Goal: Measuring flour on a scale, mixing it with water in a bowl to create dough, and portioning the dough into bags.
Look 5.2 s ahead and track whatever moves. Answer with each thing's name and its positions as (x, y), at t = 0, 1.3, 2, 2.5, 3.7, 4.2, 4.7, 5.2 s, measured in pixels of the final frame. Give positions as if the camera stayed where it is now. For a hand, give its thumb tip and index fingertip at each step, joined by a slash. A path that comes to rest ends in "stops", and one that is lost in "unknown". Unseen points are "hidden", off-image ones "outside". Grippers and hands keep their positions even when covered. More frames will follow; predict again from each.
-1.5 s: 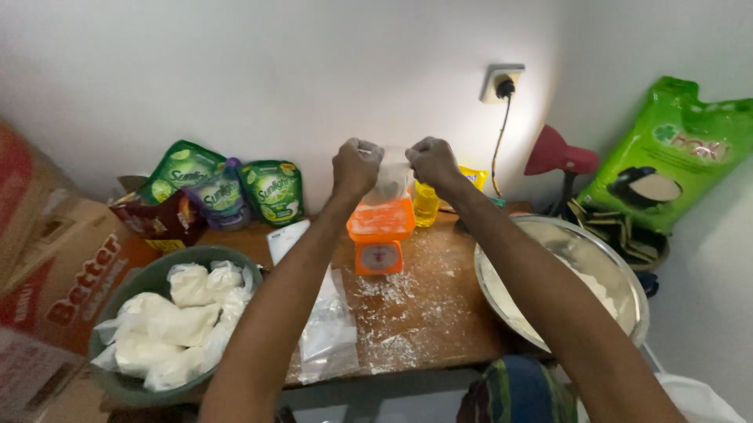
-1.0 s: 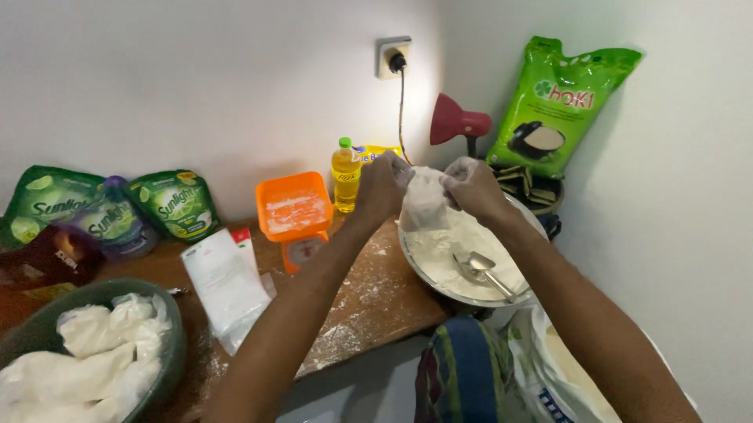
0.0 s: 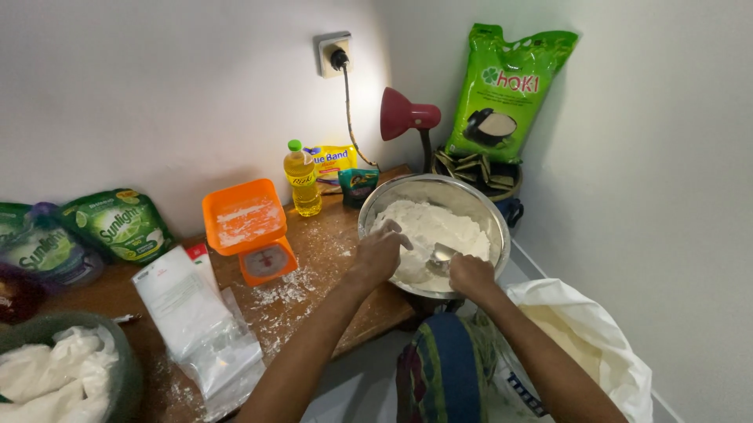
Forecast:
clear plastic bag of flour: (409, 261) (417, 259) (416, 267) (421, 262) (416, 257) (415, 259) (417, 248) (408, 216)
metal scoop: (445, 258) (448, 224) (445, 247) (433, 245) (458, 258) (446, 272) stops
left hand: (397, 251)/(409, 253) (403, 256)/(410, 249) (415, 261)/(411, 239) (418, 267)/(415, 241) (409, 251)/(408, 234) (405, 249)/(408, 234) (405, 236)/(404, 225) (401, 183)/(404, 178)
right hand: (452, 275)/(459, 267) (471, 237)/(477, 231) (476, 249)/(473, 239) (458, 238)/(461, 246) (476, 271)/(481, 265) (428, 248)/(443, 255) (429, 240)/(431, 243) (424, 196)/(430, 188)

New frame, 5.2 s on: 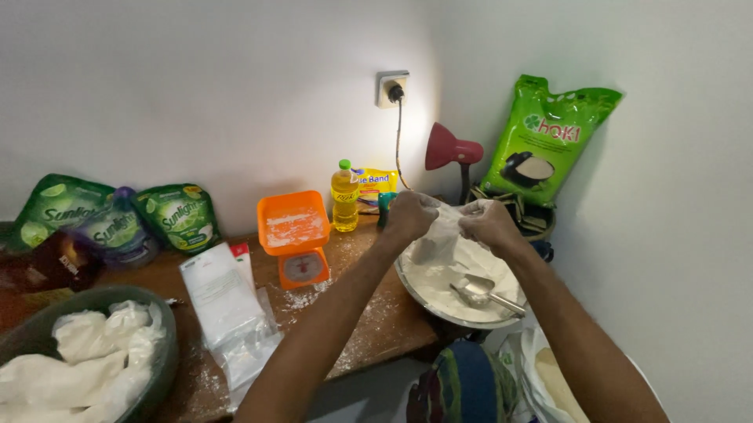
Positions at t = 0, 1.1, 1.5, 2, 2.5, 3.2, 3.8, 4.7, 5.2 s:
clear plastic bag of flour: (438, 239) (294, 201) (292, 201) (303, 231) (310, 259) (299, 228) (296, 202) (295, 199) (296, 194)
left hand: (434, 207)/(438, 203) (279, 173)/(281, 168) (280, 168)/(273, 163) (286, 175)/(267, 175) (290, 282)/(290, 280) (288, 231)/(284, 238) (272, 178)/(279, 187) (280, 168)/(284, 177) (280, 161)/(284, 168)
right hand: (456, 221)/(461, 215) (299, 173)/(300, 172) (290, 166)/(302, 170) (291, 175)/(307, 182) (330, 271)/(338, 253) (316, 219)/(317, 218) (304, 172)/(308, 176) (300, 162)/(305, 166) (303, 157)/(308, 161)

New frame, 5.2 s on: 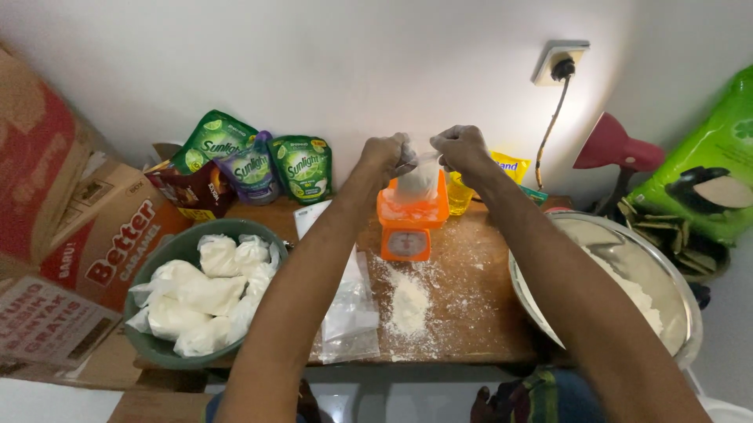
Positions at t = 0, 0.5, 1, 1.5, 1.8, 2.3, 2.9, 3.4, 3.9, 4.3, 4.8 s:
clear plastic bag of flour: (418, 176) (418, 177) (511, 184) (579, 267) (558, 283) (551, 288) (538, 284) stops
metal scoop: (624, 346) (624, 346) (624, 346) (594, 327) (594, 315) (645, 308) (617, 318) (614, 310) (631, 303) (588, 289) (617, 284)
left hand: (408, 137)/(410, 145) (417, 128)/(418, 137) (524, 131)/(518, 141) (592, 226)/(585, 234) (563, 253)/(554, 256) (562, 261)/(552, 263) (552, 255)/(547, 257) (553, 256)/(551, 258) (557, 259)/(549, 259) (556, 262)/(551, 263) (549, 255)/(545, 257)
right hand: (437, 138)/(439, 142) (446, 136)/(447, 139) (578, 219)/(580, 217) (612, 343)/(627, 334) (606, 337)/(618, 311) (667, 331)/(687, 313) (638, 340)/(646, 325) (630, 342)/(636, 319) (653, 326)/(657, 304) (598, 292)/(599, 286) (639, 277)/(640, 284)

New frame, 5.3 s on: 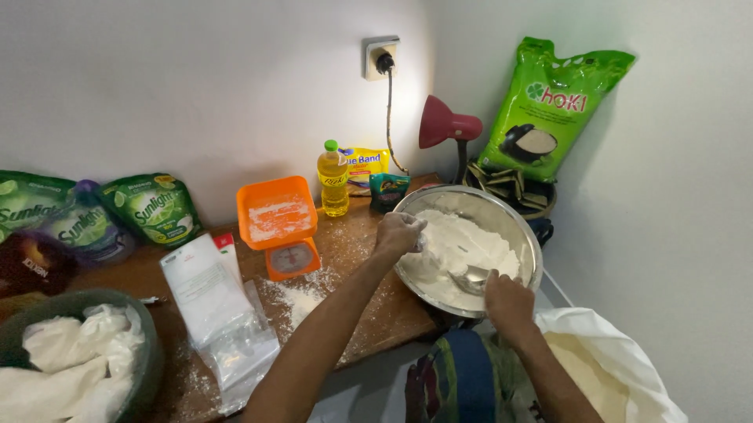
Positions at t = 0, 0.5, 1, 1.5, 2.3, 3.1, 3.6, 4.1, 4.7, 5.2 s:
clear plastic bag of flour: (428, 250) (429, 255) (427, 211) (289, 166) (269, 185) (264, 178) (262, 180) (263, 177) (268, 183) (268, 184)
metal scoop: (475, 278) (463, 281) (445, 284) stops
left hand: (423, 224)/(422, 225) (423, 225)/(422, 226) (417, 178)/(414, 181) (267, 116)/(271, 127) (245, 146)/(247, 155) (247, 143)/(243, 147) (247, 148)/(241, 155) (248, 152)/(245, 156) (251, 150)/(251, 155) (256, 149)/(249, 159)
right hand: (490, 294)/(497, 276) (435, 246)/(443, 255) (440, 194)/(445, 193) (308, 127)/(311, 131) (275, 147)/(280, 153) (276, 143)/(274, 147) (269, 154)/(273, 157) (270, 150)/(277, 154) (279, 149)/(279, 153) (273, 153)/(280, 159)

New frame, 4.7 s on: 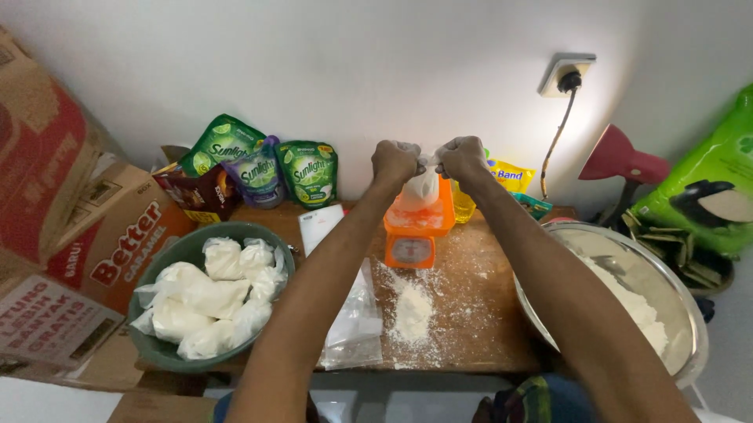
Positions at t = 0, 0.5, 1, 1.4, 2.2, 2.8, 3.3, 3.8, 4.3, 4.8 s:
clear plastic bag of flour: (421, 183) (422, 185) (427, 204) (428, 211) (428, 212) (422, 189) (448, 183) (446, 322) (450, 329) (451, 327)
left hand: (419, 149)/(415, 153) (425, 149)/(412, 156) (428, 185)/(416, 182) (427, 196)/(410, 189) (435, 210)/(415, 204) (424, 153)/(416, 149) (429, 134)/(444, 133) (433, 302)/(441, 292) (434, 315)/(441, 304) (440, 306)/(446, 297)
right hand: (442, 153)/(439, 157) (436, 156)/(439, 163) (433, 188)/(440, 192) (436, 202)/(445, 200) (434, 210)/(451, 204) (441, 156)/(446, 156) (467, 144)/(467, 140) (466, 294)/(468, 292) (474, 312)/(477, 307) (479, 304)/(477, 297)

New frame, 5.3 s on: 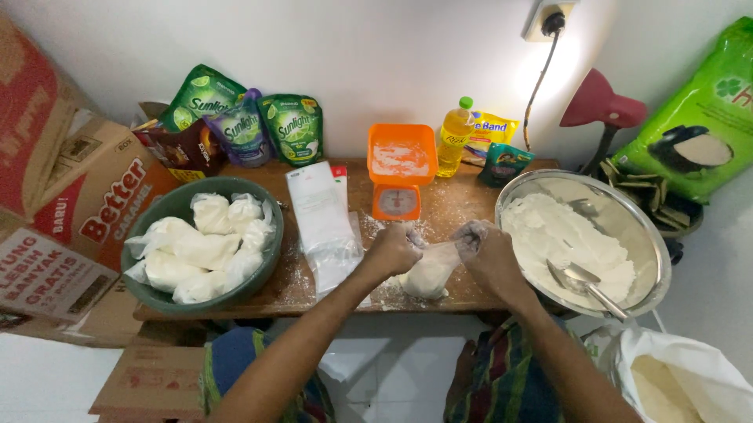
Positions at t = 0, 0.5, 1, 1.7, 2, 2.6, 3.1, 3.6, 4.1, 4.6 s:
clear plastic bag of flour: (431, 270) (430, 268) (429, 264) (428, 278) (450, 267) (468, 258) (476, 266) (458, 253) (455, 260) (428, 264)
left hand: (421, 249)/(422, 248) (429, 251)/(423, 235) (427, 251)/(424, 252) (431, 300)/(432, 266) (444, 269)/(448, 271) (482, 214)/(484, 249) (495, 237)/(485, 264) (445, 195)/(457, 207) (438, 226)/(450, 234) (415, 226)/(420, 244)
right hand: (459, 245)/(454, 239) (462, 244)/(455, 239) (467, 257)/(475, 229) (432, 278)/(426, 271) (451, 261)/(457, 243) (442, 271)/(482, 269) (471, 269)/(447, 288) (439, 297)/(437, 308) (490, 266)/(456, 246) (431, 268)/(422, 244)

